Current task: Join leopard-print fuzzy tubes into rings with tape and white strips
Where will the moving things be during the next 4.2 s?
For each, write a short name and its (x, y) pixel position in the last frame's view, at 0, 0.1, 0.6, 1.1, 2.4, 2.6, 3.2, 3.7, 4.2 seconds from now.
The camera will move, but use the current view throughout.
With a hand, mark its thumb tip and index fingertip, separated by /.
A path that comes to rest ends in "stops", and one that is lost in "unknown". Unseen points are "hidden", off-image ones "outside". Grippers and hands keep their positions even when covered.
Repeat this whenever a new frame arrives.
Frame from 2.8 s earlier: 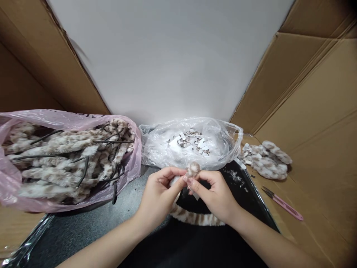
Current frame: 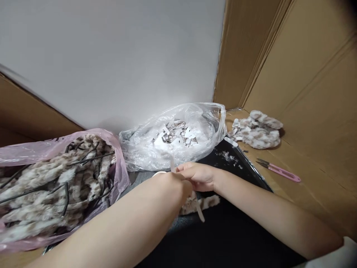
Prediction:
leopard-print fuzzy tube: (191, 206) (191, 205) (187, 208) (185, 207) (171, 219) (167, 227) (164, 224) (166, 221) (174, 207)
white strip: (199, 210) (199, 206) (178, 171) (177, 170) (177, 182) (170, 199) (172, 209) (182, 212) (171, 194)
right hand: (166, 182)/(174, 181) (167, 177)/(176, 176) (165, 170)/(176, 175) (162, 183)/(176, 182) (167, 196)/(173, 201) (168, 196)/(165, 196) (171, 192)/(174, 197) (170, 185)/(173, 191) (181, 160)/(175, 165)

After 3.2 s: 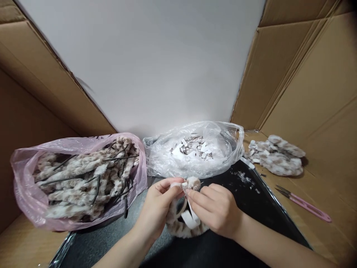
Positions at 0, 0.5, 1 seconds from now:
leopard-print fuzzy tube: (183, 230) (184, 228) (193, 215)
white strip: (190, 217) (200, 222) (190, 202)
left hand: (186, 184)/(183, 181) (189, 186)/(185, 182) (184, 192)/(190, 193)
right hand: (192, 200)/(193, 206) (191, 194)/(191, 201) (204, 171)/(198, 175)

